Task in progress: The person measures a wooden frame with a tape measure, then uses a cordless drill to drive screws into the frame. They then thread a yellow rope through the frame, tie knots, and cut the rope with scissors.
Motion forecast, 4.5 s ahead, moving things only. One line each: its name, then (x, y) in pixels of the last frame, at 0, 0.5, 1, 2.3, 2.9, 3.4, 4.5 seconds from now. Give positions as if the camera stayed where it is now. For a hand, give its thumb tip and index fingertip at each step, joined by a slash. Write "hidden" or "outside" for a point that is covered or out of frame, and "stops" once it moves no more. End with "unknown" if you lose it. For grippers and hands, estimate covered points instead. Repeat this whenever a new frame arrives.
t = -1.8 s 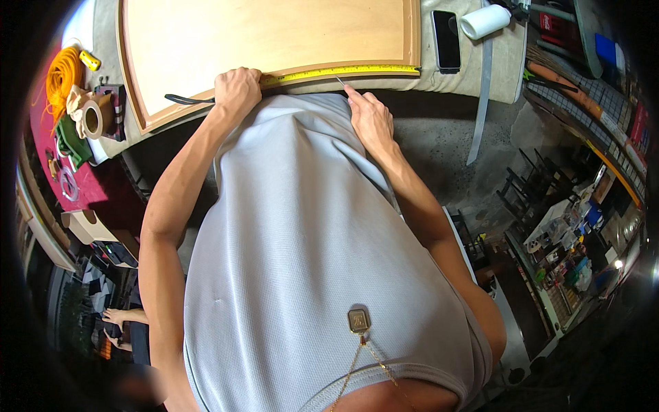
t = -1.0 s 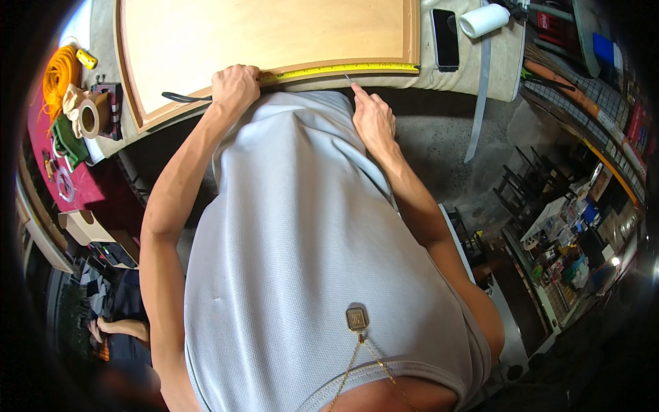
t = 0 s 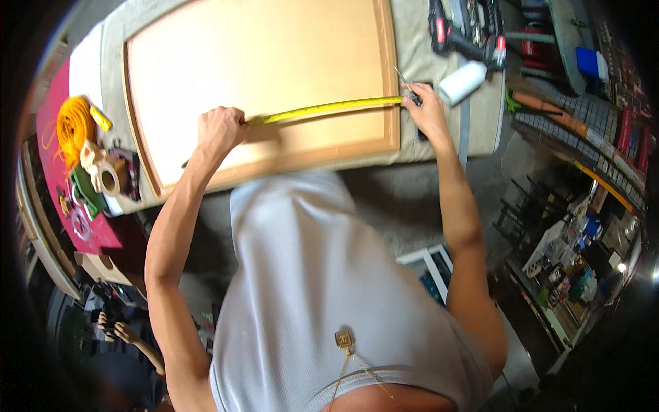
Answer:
yellow tape measure: (247, 122) outside outside outside outside (159, 75) (107, 164)
black-handled awl: (410, 91) outside outside outside (297, 2) (268, 39) (117, 194)
left hand: (242, 125)/(239, 122) outside outside outside outside (168, 67)/(143, 57) (130, 219)/(124, 216)
right hand: (404, 98)/(405, 83) outside outside outside outside (277, 51)/(270, 27) (173, 202)/(176, 196)

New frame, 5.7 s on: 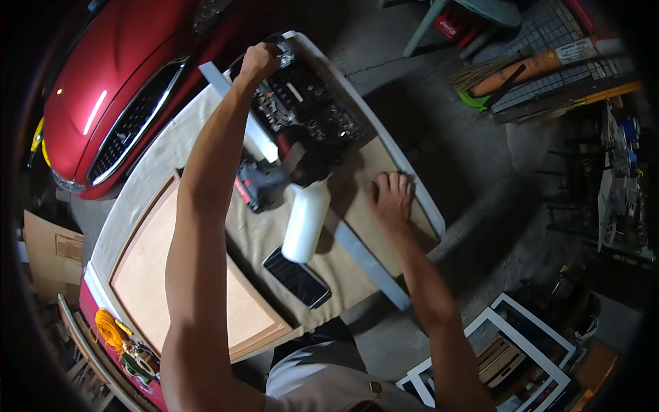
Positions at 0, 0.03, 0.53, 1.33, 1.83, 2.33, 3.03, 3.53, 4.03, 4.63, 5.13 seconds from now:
left hand: (276, 62)/(273, 58) (283, 57)/(279, 53) (281, 56)/(279, 51) (276, 60)/(272, 58) (246, 42)/(249, 43) (307, 90)/(306, 83) (309, 82)/(305, 78) (297, 59)/(300, 70) (294, 81)/(290, 79) (227, 77)/(237, 75) (204, 301)/(191, 282)
right hand: (372, 184)/(380, 179) (371, 185)/(380, 179) (369, 184)/(376, 177) (367, 185)/(375, 179) (368, 183)/(376, 178) (368, 184)/(375, 179) (368, 183)/(375, 178) (367, 182)/(375, 177) (352, 178)/(362, 170) (363, 177)/(374, 166) (385, 166)/(392, 159)

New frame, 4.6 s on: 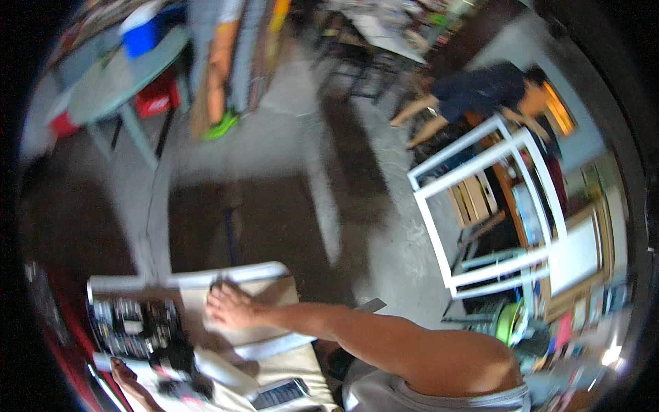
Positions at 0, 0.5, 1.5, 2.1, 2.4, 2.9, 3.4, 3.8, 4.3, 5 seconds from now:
black and red cordless drill: (180, 381) (180, 381) (180, 381) (180, 381) (180, 381) (180, 381) (180, 381) (180, 381) (180, 381) outside
left hand: (112, 360)/(112, 351) outside outside outside outside outside outside outside outside outside
right hand: (211, 318)/(205, 304) (211, 292)/(208, 282) outside outside outside outside outside outside outside outside

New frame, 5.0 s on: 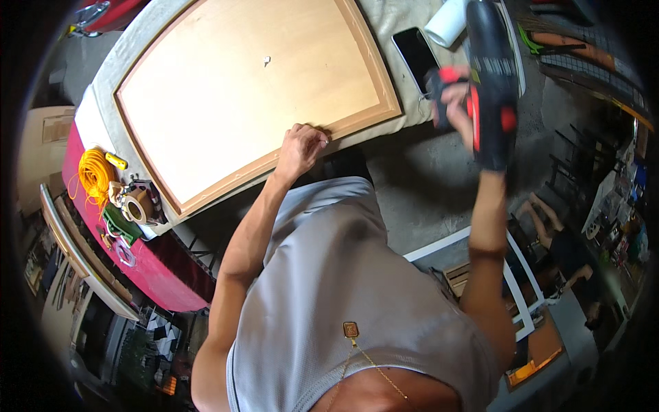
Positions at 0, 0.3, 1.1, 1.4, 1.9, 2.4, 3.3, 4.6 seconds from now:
black and red cordless drill: (486, 93) (425, 192) (362, 217) (363, 216) (354, 214) (352, 206) (337, 200) (333, 148)
left hand: (320, 142)/(321, 140) (316, 142)/(319, 138) (321, 138)/(320, 135) (321, 139)/(322, 136) (323, 139)/(325, 135) (324, 138)/(332, 133) (329, 134)/(337, 132) (295, 80)/(291, 75)
right hand: (453, 102)/(454, 74) (404, 208)/(413, 186) (353, 233)/(363, 212) (353, 233)/(362, 214) (353, 227)/(363, 198) (348, 226)/(357, 210) (337, 224)/(349, 201) (349, 178)/(366, 127)

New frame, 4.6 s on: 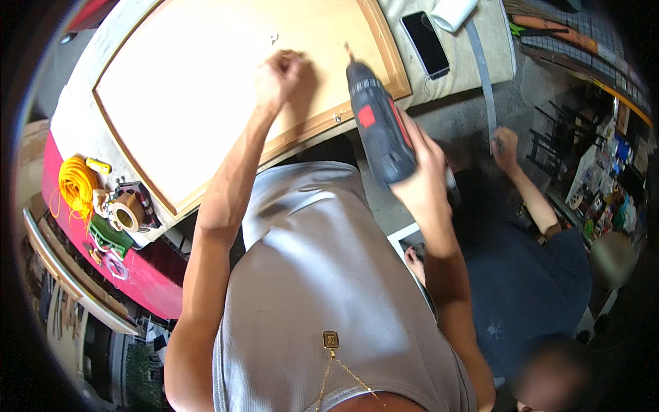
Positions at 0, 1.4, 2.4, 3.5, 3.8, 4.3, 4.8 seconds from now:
black and red cordless drill: (381, 126) (321, 76) (321, 76) (349, 97) (373, 26) outside outside
small metal hanger with screw: (274, 38) (275, 37) (261, 13) outside outside stops
left hand: (300, 60)/(294, 55) (276, 41)/(273, 39) (265, 30)/(258, 21) outside outside outside outside
right hand: (379, 156)/(397, 105) (283, 38)/(283, 30) (275, 20)/(275, 17) (357, 119)/(365, 79) (371, 54)/(373, 20) outside outside

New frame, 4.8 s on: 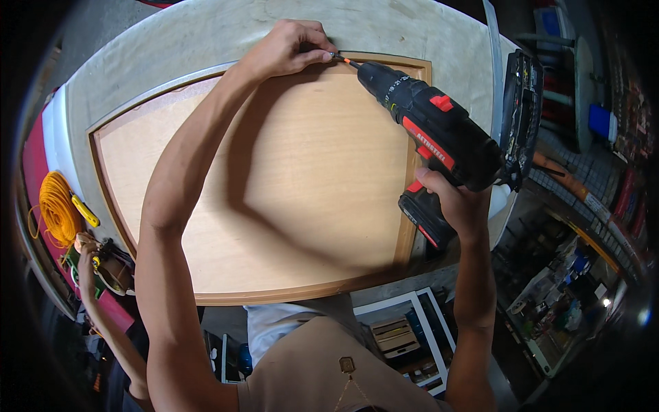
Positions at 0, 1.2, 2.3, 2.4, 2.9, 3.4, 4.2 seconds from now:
black and red cordless drill: (437, 132) (447, 72) (434, 24) (434, 24) (429, 23) (468, 34) (463, 132)
small metal hanger with screw: (336, 56) (336, 54) (340, 58) (340, 58) (340, 55) (331, 55) (320, 50)
left hand: (330, 57)/(333, 50) (332, 59)/(338, 46) (332, 63)/(335, 52) (332, 63)/(335, 51) (333, 61)/(335, 49) (324, 62)/(336, 42) (306, 56)/(320, 45)
right hand: (423, 173)/(424, 144) (462, 120)/(459, 75) (473, 83)/(461, 65) (473, 81)/(460, 65) (471, 72)/(455, 48) (511, 80)/(496, 38) (458, 130)/(473, 97)

